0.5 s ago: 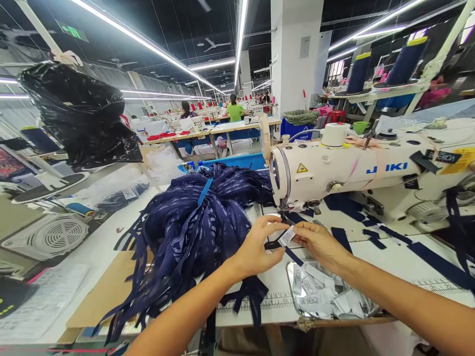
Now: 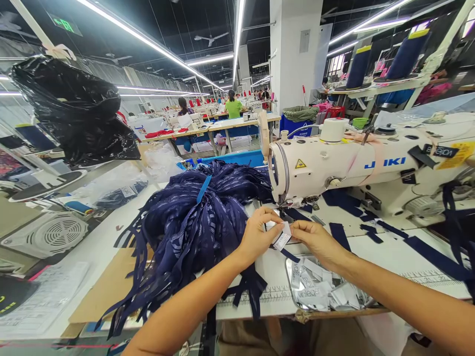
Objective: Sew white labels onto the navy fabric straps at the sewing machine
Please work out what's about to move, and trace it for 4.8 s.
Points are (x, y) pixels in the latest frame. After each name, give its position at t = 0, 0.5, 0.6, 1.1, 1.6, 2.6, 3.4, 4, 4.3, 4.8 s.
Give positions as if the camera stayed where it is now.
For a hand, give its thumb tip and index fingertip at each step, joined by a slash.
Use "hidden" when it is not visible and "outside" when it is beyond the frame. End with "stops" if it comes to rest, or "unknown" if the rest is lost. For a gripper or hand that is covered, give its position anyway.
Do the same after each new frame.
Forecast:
navy fabric strap: (273, 237) (279, 229) (279, 228) (285, 224) (283, 228) (279, 230) (290, 230) (288, 235) (288, 235) (283, 234)
white label: (282, 235) (290, 228) (290, 227) (290, 225) (290, 229) (285, 231) hidden hidden hidden hidden
short navy fabric tab: (339, 236) (339, 236) (339, 236) (339, 236) (339, 236) (339, 236) (338, 229) (336, 218) (334, 216) (293, 231)
left hand: (282, 225)/(285, 227) (297, 233)/(292, 235) (299, 229)/(292, 233) (296, 228)/(289, 232) (298, 232)/(290, 234) (292, 232)/(285, 234) (289, 231)/(284, 236) (286, 238)/(281, 243) (285, 238)/(280, 243) (279, 237)/(277, 242)
right hand: (286, 231)/(290, 238) (297, 222)/(297, 228) (296, 222)/(297, 229) (293, 221)/(294, 223) (294, 225)/(295, 232) (341, 229)/(335, 231) (351, 230)/(342, 233) (338, 227)/(335, 222) (337, 223)/(337, 227) (294, 226)/(295, 233)

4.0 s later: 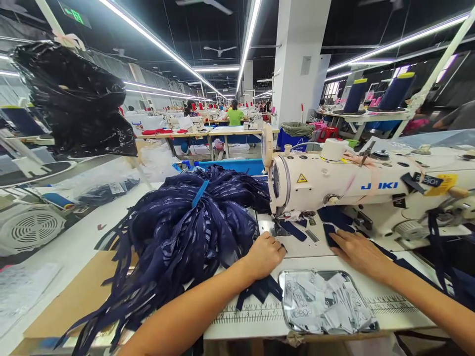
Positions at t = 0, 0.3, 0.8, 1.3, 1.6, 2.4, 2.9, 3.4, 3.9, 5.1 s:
navy fabric strap: (283, 248) (283, 248) (278, 247) (281, 243) (280, 244) (279, 246) (280, 247) (280, 247) (283, 241) (280, 228)
short navy fabric tab: (330, 234) (329, 233) (288, 245) (286, 243) (286, 244) (283, 245) (283, 242) (282, 241) (283, 231) (284, 228)
left hand: (281, 251)/(275, 256) (279, 251)/(275, 256) (274, 250)/(272, 255) (279, 247)/(275, 251) (278, 248)/(275, 251) (277, 249)/(274, 251) (276, 256)/(274, 258) (274, 255)/(274, 256) (281, 254)/(281, 252) (287, 240)/(285, 241)
right hand: (333, 244)/(330, 238) (332, 240)/(332, 244) (290, 239)/(291, 247) (286, 237)/(291, 248) (286, 239)/(288, 247) (296, 249)/(284, 252) (290, 244)/(279, 245) (293, 249)/(281, 248) (297, 242)/(283, 241) (298, 231)/(282, 228)

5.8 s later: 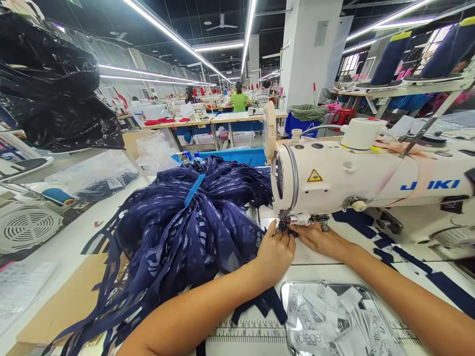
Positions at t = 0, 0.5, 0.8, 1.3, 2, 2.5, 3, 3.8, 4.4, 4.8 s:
navy fabric strap: (285, 228) (274, 232) (276, 226) (274, 226) (274, 224) (273, 223) (268, 214) hidden hidden hidden
short navy fabric tab: (292, 230) (283, 229) (284, 227) (284, 227) (283, 226) (283, 227) hidden hidden hidden hidden
left hand: (289, 244)/(291, 237) (267, 232)/(274, 226) (282, 236)/(279, 238) (274, 246)/(284, 238) (268, 247)/(283, 236) (263, 234)/(281, 228) (272, 228)/(276, 222) (274, 226)/(276, 222) (273, 221)/(276, 218) (269, 234)/(272, 236)
right hand: (300, 233)/(285, 227) (292, 246)/(285, 235) (296, 241)/(284, 235) (299, 242)/(287, 237) (295, 244)/(285, 233) (293, 236)/(284, 226) (305, 247)/(300, 243) (307, 244)/(298, 248) (301, 241)/(290, 241) (314, 229)/(302, 229)

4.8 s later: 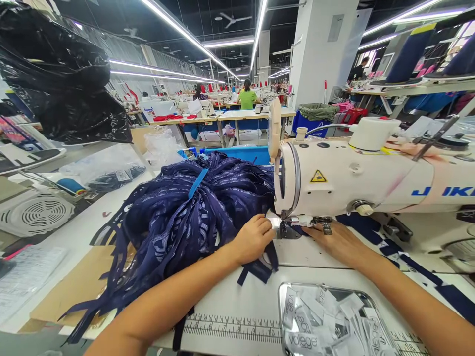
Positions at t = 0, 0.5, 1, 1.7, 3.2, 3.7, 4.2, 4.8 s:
navy fabric scrap: (295, 230) (307, 229) (307, 229) hidden hidden hidden hidden hidden
navy fabric strap: hidden (283, 248) (283, 248) (283, 246) (275, 242) (273, 244) stops
left hand: (269, 234)/(272, 235) (268, 244)/(276, 237) (272, 241)/(275, 241) (283, 249)/(291, 249) (293, 250)/(285, 254) (292, 249)/(280, 256) (287, 251)/(281, 252) (285, 251)/(278, 254)
right hand: (316, 231)/(304, 231) (358, 241)/(348, 241) unknown

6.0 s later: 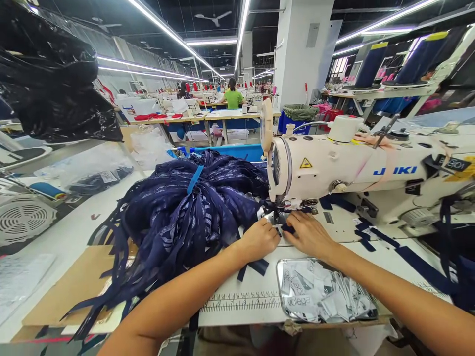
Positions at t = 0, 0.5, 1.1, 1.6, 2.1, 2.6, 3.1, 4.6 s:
navy fabric strap: (278, 231) (278, 230) (280, 229) (281, 231) (278, 233) (279, 219) (279, 217) (276, 214)
short navy fabric tab: (288, 228) (286, 228) (284, 229) (285, 230) (282, 224) (283, 217) stops
left hand: (276, 237)/(271, 240) (276, 234)/(272, 238) (278, 233)/(277, 232) (276, 234)/(275, 235) (269, 246)/(271, 244) (281, 233)/(283, 234) (281, 232)/(282, 231) (276, 222)/(274, 223)
right hand: (290, 229)/(290, 228) (289, 224)/(289, 231) (287, 225)/(287, 231) (286, 225)/(282, 233) (295, 234)/(281, 234) (298, 224)/(282, 221) (297, 223)/(282, 219) (288, 226)/(278, 223)

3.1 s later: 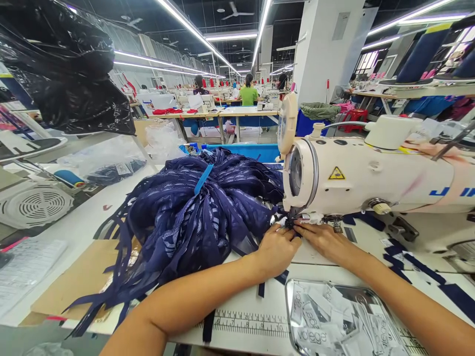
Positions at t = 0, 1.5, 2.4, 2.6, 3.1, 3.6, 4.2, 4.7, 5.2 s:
navy fabric strap: (291, 227) (288, 223) (280, 225) (280, 224) (281, 221) (276, 213) hidden hidden hidden
left hand: (292, 245)/(294, 244) (288, 233)/(285, 233) (279, 243)/(290, 237) (279, 243)/(290, 236) (278, 238)/(288, 229) (274, 226)/(276, 219) (276, 223)/(284, 215) (277, 220)/(284, 215) (279, 216)/(284, 212)
right hand: (311, 236)/(294, 229) (301, 239)/(290, 234) (305, 240)/(293, 237) (304, 240)/(292, 236) (300, 240)/(292, 228) (301, 237)/(301, 229) (315, 244)/(309, 253) (311, 244)/(308, 255) (308, 240)/(303, 250)

